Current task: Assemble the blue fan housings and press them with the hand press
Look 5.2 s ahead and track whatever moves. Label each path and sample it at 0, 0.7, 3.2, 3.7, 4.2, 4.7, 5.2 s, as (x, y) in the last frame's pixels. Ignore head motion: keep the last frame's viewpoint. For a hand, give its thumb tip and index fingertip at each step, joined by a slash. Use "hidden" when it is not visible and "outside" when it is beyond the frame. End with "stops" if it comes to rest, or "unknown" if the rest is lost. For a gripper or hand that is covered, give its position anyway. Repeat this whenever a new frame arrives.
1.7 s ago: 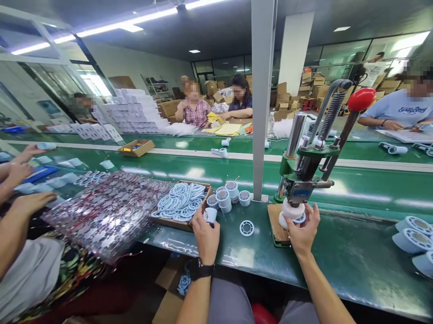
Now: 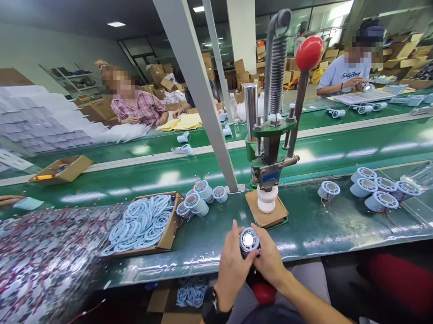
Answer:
blue fan housing with wires: (249, 242) (250, 242) (263, 201) (299, 194) (310, 195) (320, 196) (320, 196)
light blue grille ring: hidden hidden hidden hidden (126, 221) (178, 246) (121, 224)
left hand: (249, 246)/(237, 221) (250, 246)/(245, 230) (133, 229)/(128, 221) (140, 218)/(138, 215) (117, 221)/(116, 212) (166, 240)/(169, 233) (127, 214)/(126, 215)
right hand: (251, 248)/(247, 225) (254, 247)/(251, 223) (271, 194)/(282, 174) (285, 191)/(293, 177) unknown

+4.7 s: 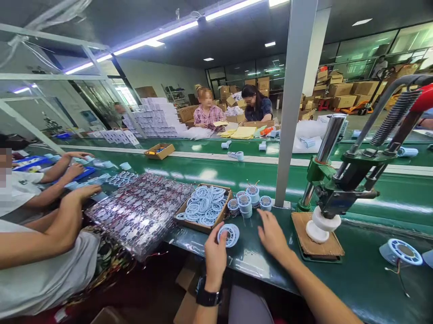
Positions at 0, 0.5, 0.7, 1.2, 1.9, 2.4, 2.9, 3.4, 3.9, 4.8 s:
blue fan housing with wires: (266, 203) (266, 206) (278, 230) (296, 265) (300, 260) (300, 260) (300, 260) (300, 260) (300, 260) (293, 264)
light blue grille ring: (229, 236) (194, 201) (194, 200) (262, 257) (301, 291) (295, 287) (293, 292) (291, 310) (295, 312) (288, 263)
left hand: (223, 226)/(222, 222) (200, 194)/(197, 195) (199, 199)/(200, 200) (264, 258)/(261, 241) (304, 322)/(266, 250) (305, 323)/(290, 264) outside/(285, 265) (288, 277)/(282, 304) (296, 284)/(288, 304) (290, 273)/(284, 249)
right hand: (261, 227)/(256, 211) (263, 210)/(261, 203) (279, 236)/(270, 227) (292, 267)/(285, 258) (312, 293)/(290, 267) (307, 294)/(288, 262) (309, 296)/(285, 272) (298, 319)/(285, 286) (301, 315)/(284, 290) (297, 276)/(299, 245)

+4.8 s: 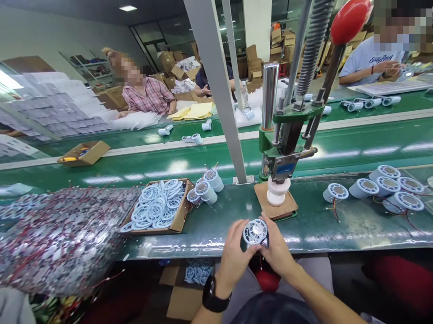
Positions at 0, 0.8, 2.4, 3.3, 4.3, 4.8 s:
blue fan housing with wires: (256, 233) (256, 234) (277, 195) (314, 192) (325, 195) (325, 195)
blue fan housing with wires: (204, 190) (204, 190) (204, 191) (242, 217) stops
light blue grille ring: hidden hidden hidden (140, 215) (242, 255) (242, 260)
left hand: (255, 241)/(248, 222) (258, 238)/(253, 219) (212, 197)/(209, 184) (154, 213)/(151, 205) (235, 248)/(235, 240) (234, 253)/(233, 244)

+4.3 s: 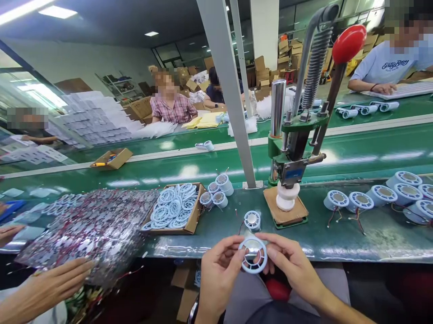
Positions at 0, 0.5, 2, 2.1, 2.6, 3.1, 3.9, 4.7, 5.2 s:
blue fan housing with wires: (252, 221) (252, 221) (252, 221) (252, 221) (252, 221) (252, 221) (256, 236) (262, 235) (263, 234)
light blue grille ring: hidden hidden (204, 228) (244, 243) (265, 257) (257, 256) (250, 238) (258, 233) (259, 233)
left hand: (246, 248)/(246, 240) (246, 252)/(244, 245) (193, 225)/(192, 224) (229, 237)/(226, 228) (269, 281)/(258, 235) (261, 272)/(249, 238) (256, 247)/(246, 228) (255, 238)/(255, 223) (254, 235)/(262, 223)
right hand: (264, 251)/(250, 240) (262, 263)/(250, 243) (271, 241)/(268, 235) (261, 248)/(257, 229) (270, 255)/(264, 221) (264, 259)/(260, 234) (258, 244)/(254, 216) (268, 245)/(253, 218) (263, 244)/(258, 215)

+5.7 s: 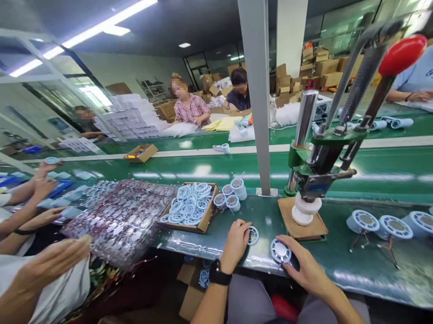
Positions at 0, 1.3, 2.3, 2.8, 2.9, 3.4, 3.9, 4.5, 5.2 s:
hand press lever with red knob: (378, 99) (378, 99) (374, 112) (374, 109) (375, 108) (375, 103) stops
blue fan housing with wires: (281, 250) (274, 256) (303, 213) (304, 213) (305, 213) (305, 216) (339, 214) hidden hidden
blue fan housing with wires: (238, 185) (238, 185) (238, 185) (238, 185) (238, 185) (238, 185) (238, 185) (236, 185) (287, 249)
light blue grille ring: (251, 236) (274, 252) hidden hidden hidden hidden hidden hidden hidden
light blue grille ring: hidden hidden hidden hidden hidden hidden (238, 234) (243, 239) (252, 247)
left hand: (247, 230)/(254, 225) (274, 265)/(272, 235) (315, 221)/(311, 203) (315, 225)/(304, 197) (315, 226)/(301, 196) (192, 210)/(191, 206) (227, 231)/(233, 224) (243, 245)/(244, 231) (255, 257)/(247, 233)
right hand: (286, 263)/(273, 240) (282, 268)/(275, 238) (399, 36)/(360, 58) unknown

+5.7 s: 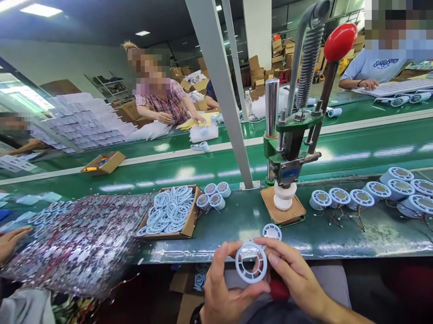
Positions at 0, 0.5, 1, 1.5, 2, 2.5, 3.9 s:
light blue grille ring: (251, 262) (210, 288) hidden hidden hidden hidden hidden
light blue grille ring: hidden hidden hidden (162, 218) (242, 233) (257, 258) (251, 273)
left hand: (264, 289)/(220, 245) (216, 284)/(208, 272) (155, 235)/(159, 233) (180, 222)/(179, 223) (242, 239)/(239, 220) (263, 280)/(229, 238) (267, 317)/(236, 258)
right hand: (269, 255)/(251, 244) (286, 227)/(281, 222) (261, 240)/(258, 229) (270, 246)/(262, 237) (270, 246)/(263, 229) (267, 266)/(256, 240) (271, 260)/(261, 241)

